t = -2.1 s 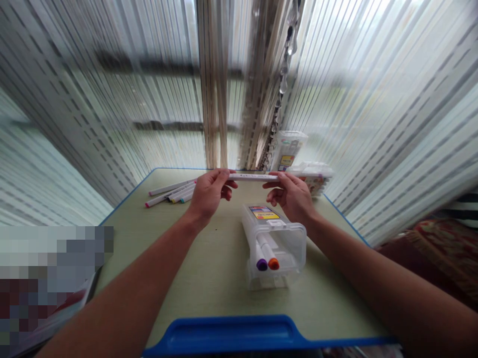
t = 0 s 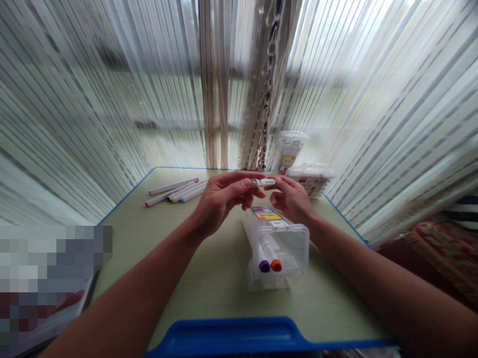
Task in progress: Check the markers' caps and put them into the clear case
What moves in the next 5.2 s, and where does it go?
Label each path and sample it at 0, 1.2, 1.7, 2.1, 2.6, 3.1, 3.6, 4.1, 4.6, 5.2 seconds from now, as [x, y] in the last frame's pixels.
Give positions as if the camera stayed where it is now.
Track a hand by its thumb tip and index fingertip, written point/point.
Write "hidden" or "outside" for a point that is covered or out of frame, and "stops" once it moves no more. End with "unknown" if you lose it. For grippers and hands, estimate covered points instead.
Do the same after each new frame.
left hand: [254, 184]/[266, 179] [253, 184]/[263, 179] [255, 184]/[264, 180] [254, 184]/[262, 179] [254, 184]/[264, 180] [256, 188]/[265, 180] [255, 188]/[264, 181] [251, 179]/[261, 181] [255, 183]/[259, 172] [261, 192]/[263, 176]

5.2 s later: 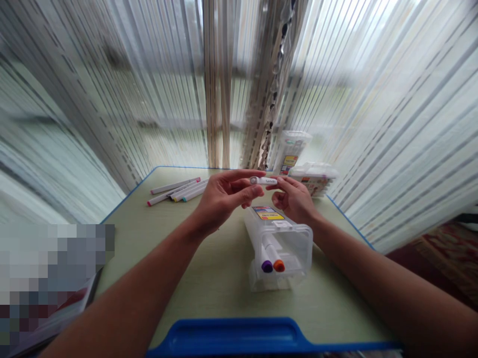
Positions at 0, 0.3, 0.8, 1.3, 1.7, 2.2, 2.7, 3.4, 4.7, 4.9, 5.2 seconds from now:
white marker with dark green cap: [264, 181] [267, 184] [267, 184] [256, 173] [257, 170] [236, 174] [241, 174] [260, 156] [251, 174] [250, 180] [251, 179]
left hand: [264, 192]/[266, 176] [267, 198]/[270, 180] [267, 199]/[271, 179] [239, 169]/[239, 166] [242, 180]/[238, 178] [241, 183]/[239, 176] [243, 182]/[241, 177] [241, 174]/[244, 179] [243, 185]/[245, 183] stops
right hand: [275, 177]/[273, 180] [276, 179]/[272, 180] [276, 179]/[273, 180] [281, 172]/[280, 173] [273, 166]/[275, 163] [237, 179]/[231, 172] [246, 177]/[243, 171] [276, 147]/[275, 143] [258, 173]/[259, 167] [251, 182]/[254, 177] [252, 183]/[255, 177]

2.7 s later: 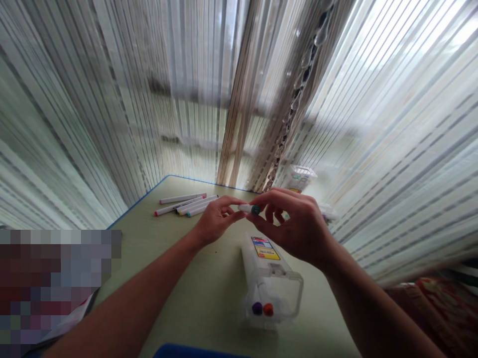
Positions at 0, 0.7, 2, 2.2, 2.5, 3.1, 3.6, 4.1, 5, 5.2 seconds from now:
white marker with dark green cap: [248, 208] [268, 195] [258, 209] [256, 215] [256, 215] [257, 214] [261, 210] [270, 206] stops
left hand: [248, 213]/[246, 206] [248, 207]/[249, 210] [248, 215]/[249, 212] [249, 217]/[252, 213] [249, 217]/[253, 213] [248, 217]/[253, 212] [246, 213]/[252, 205] [245, 214]/[250, 202] [247, 215]/[245, 225] [247, 215]/[244, 226]
right hand: [253, 218]/[251, 212] [283, 194]/[283, 186] [264, 215]/[266, 210] [258, 224]/[260, 220] [257, 225]/[261, 220] [259, 224]/[263, 219] [271, 222]/[273, 215] [289, 215]/[289, 210] [285, 201]/[285, 209] [284, 201]/[285, 209]

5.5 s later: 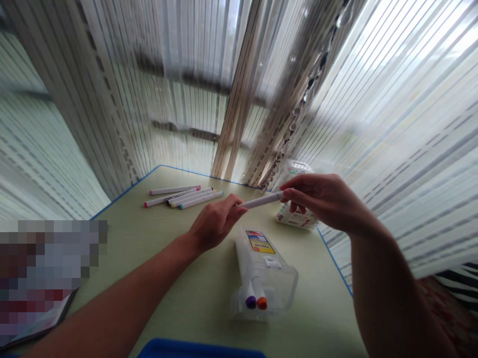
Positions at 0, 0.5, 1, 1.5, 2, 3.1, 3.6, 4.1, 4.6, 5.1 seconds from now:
white marker with dark green cap: [262, 201] [263, 201] [264, 202] [263, 199] [254, 201] [252, 209] [355, 242] [314, 273] [280, 299] [266, 288]
left hand: [246, 210]/[241, 212] [247, 214]/[245, 209] [243, 210]/[243, 205] [242, 208]/[247, 201] [244, 211]/[252, 205] [246, 215]/[254, 208] [243, 218]/[248, 202] [247, 218]/[248, 212] [250, 223]/[251, 220] [252, 227]/[255, 224]
right hand: [282, 196]/[280, 195] [284, 204]/[279, 196] [281, 208]/[277, 201] [277, 207]/[274, 198] [255, 212]/[261, 203] [256, 220]/[253, 211] [404, 276]/[421, 250] unknown

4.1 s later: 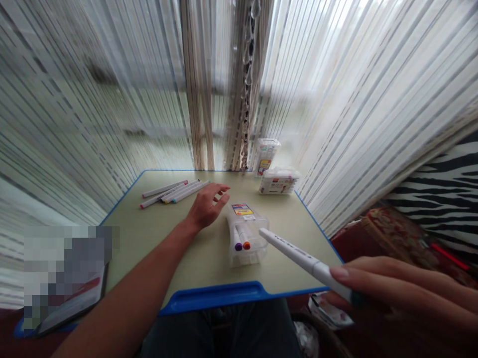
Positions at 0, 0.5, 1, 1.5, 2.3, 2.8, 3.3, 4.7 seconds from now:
white marker with dark green cap: [281, 218] [264, 244] [253, 241] [252, 239] [249, 236] [250, 233] [250, 235] [252, 236]
left hand: [229, 195]/[230, 191] [232, 198]/[234, 196] [235, 200]/[238, 199] [234, 200]/[237, 200] [234, 201]/[238, 200] [234, 201]/[238, 199] [234, 200]/[238, 200] [230, 195]/[233, 198]

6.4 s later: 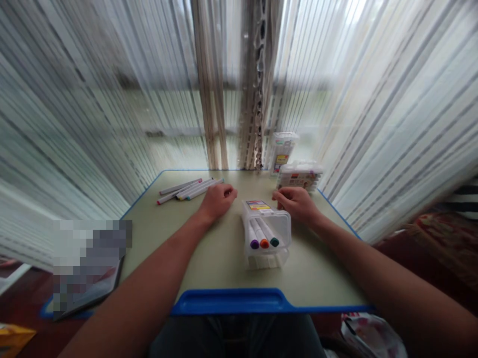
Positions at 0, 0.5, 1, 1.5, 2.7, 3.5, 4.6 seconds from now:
white marker with light blue cap: [200, 190] [200, 190] [201, 192] [222, 186] [245, 169] [245, 173] [244, 173]
left hand: [236, 191]/[234, 200] [221, 188]/[224, 187] [209, 191]/[212, 187] [223, 189]/[229, 187] [237, 178]/[237, 173] [244, 180]/[243, 178] [242, 175]/[241, 175]
right hand: [273, 195]/[274, 204] [269, 195]/[273, 205] [267, 196]/[274, 206] [267, 192]/[271, 202] [271, 173]/[272, 168] [268, 177]/[269, 177] [269, 175]/[268, 175]

